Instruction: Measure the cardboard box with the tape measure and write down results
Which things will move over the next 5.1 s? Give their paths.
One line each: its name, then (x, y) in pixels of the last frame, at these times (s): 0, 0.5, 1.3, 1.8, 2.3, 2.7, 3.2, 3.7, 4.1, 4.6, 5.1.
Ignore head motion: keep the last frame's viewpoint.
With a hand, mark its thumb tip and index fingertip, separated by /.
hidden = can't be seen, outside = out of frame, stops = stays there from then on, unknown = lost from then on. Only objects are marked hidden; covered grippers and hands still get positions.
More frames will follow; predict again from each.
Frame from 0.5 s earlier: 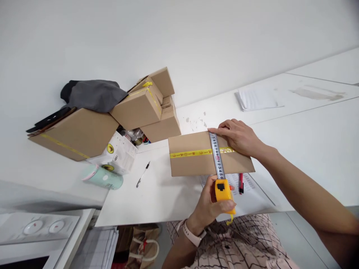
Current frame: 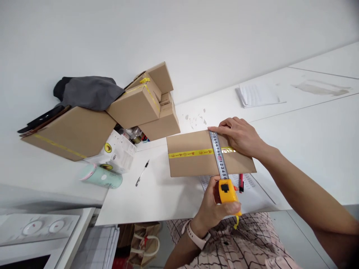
cardboard box with yellow tape: (209, 153) (212, 163) (204, 151) (207, 148) stops
yellow tape measure: (227, 194) (160, 188) (170, 179) (188, 160) (188, 155) (195, 145) (197, 145) (200, 144) (196, 145) stops
red and black pen: (241, 182) (241, 182) (241, 182) (241, 182) (241, 182) (248, 179) (281, 194) (243, 190) (239, 194) (236, 194) (237, 192)
left hand: (243, 209)/(229, 183) (162, 193)/(156, 177) (176, 178)/(165, 171) (193, 168)/(191, 149) (194, 165)/(191, 135) (202, 151)/(200, 134) (203, 149)/(200, 135) (207, 152)/(204, 138) (232, 217)/(231, 205) (235, 216)/(234, 200) (234, 217)/(234, 200)
right hand: (225, 130)/(208, 129) (235, 141)/(237, 123) (234, 151)/(235, 143) (239, 167)/(243, 164) (240, 167)/(243, 164) (245, 173)/(242, 167) (268, 186)/(268, 190) (233, 186)/(236, 193) (232, 189)/(240, 197) (231, 190)/(239, 199) (231, 191)/(239, 200)

